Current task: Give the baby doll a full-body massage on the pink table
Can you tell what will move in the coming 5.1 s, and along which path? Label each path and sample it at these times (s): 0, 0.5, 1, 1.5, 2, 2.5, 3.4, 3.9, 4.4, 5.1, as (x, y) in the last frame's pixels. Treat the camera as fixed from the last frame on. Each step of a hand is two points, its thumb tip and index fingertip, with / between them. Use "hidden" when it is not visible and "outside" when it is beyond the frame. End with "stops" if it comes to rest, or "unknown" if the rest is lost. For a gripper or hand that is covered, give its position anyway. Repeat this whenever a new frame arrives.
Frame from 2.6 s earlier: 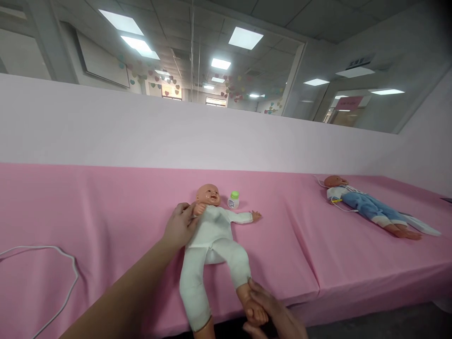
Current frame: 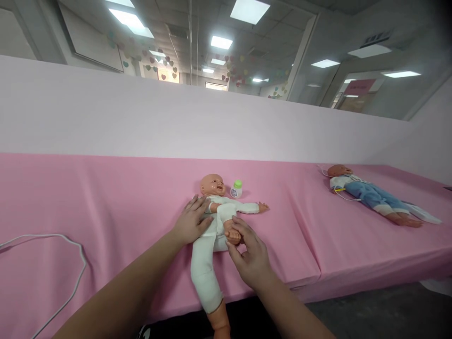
left hand: (211, 218)/(211, 201) (196, 200)/(195, 194) (179, 196)/(185, 198) (204, 214)/(209, 200) (206, 216)/(210, 201) (186, 195)/(188, 198) (203, 208)/(203, 198) (204, 214)/(209, 201) (181, 196)/(181, 195) (194, 202)/(194, 197)
right hand: (234, 242)/(232, 225) (259, 291)/(258, 270) (258, 324)/(248, 304) (251, 277)/(250, 255) (235, 247)/(236, 226) (260, 307)/(258, 279) (259, 284)/(256, 260) (239, 243)/(236, 222) (267, 306)/(260, 282) unknown

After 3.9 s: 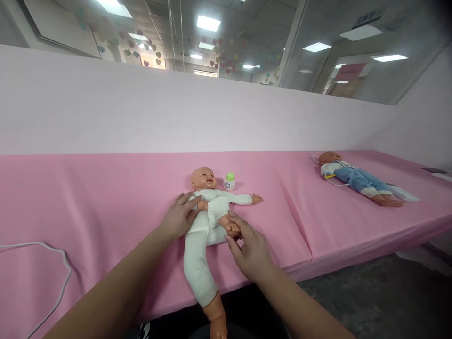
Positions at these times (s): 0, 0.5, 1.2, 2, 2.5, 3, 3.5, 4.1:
left hand: (196, 210)/(200, 197) (171, 193)/(171, 192) (185, 199)/(184, 193) (178, 196)/(179, 192) (150, 192)/(138, 193) (153, 196)/(150, 193) (208, 204)/(200, 193) (200, 202)/(192, 192)
right hand: (232, 237)/(228, 217) (260, 297)/(253, 275) unknown

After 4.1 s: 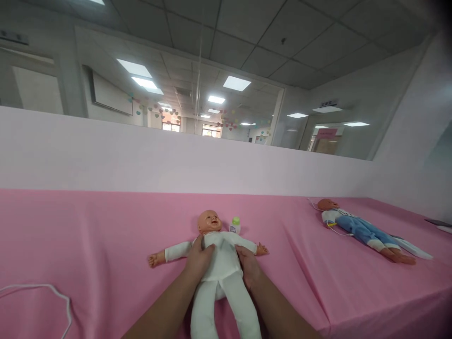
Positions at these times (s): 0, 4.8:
baby doll in white outfit: (220, 264) (214, 253)
left hand: (210, 245)/(203, 235) (203, 275)/(200, 276)
right hand: (233, 244)/(223, 248) (229, 260)/(219, 255)

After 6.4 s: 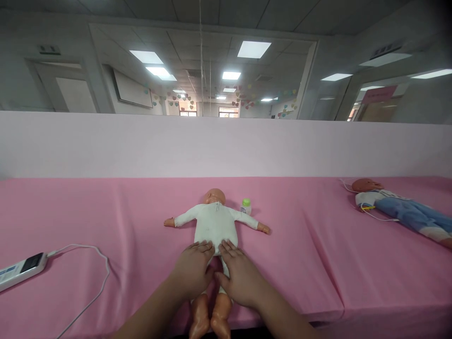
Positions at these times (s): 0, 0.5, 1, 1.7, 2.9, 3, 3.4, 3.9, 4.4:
left hand: (212, 268)/(218, 250) (213, 254)/(218, 239) (218, 248)/(221, 236) (217, 236)/(218, 228) unknown
right hand: (219, 274)/(219, 245) (224, 255)/(221, 239) (218, 251)/(218, 238) (216, 244)/(221, 226) (217, 228)/(218, 227) (220, 220)/(219, 222) (223, 223)/(217, 217) (223, 220)/(223, 206) (225, 218)/(224, 207)

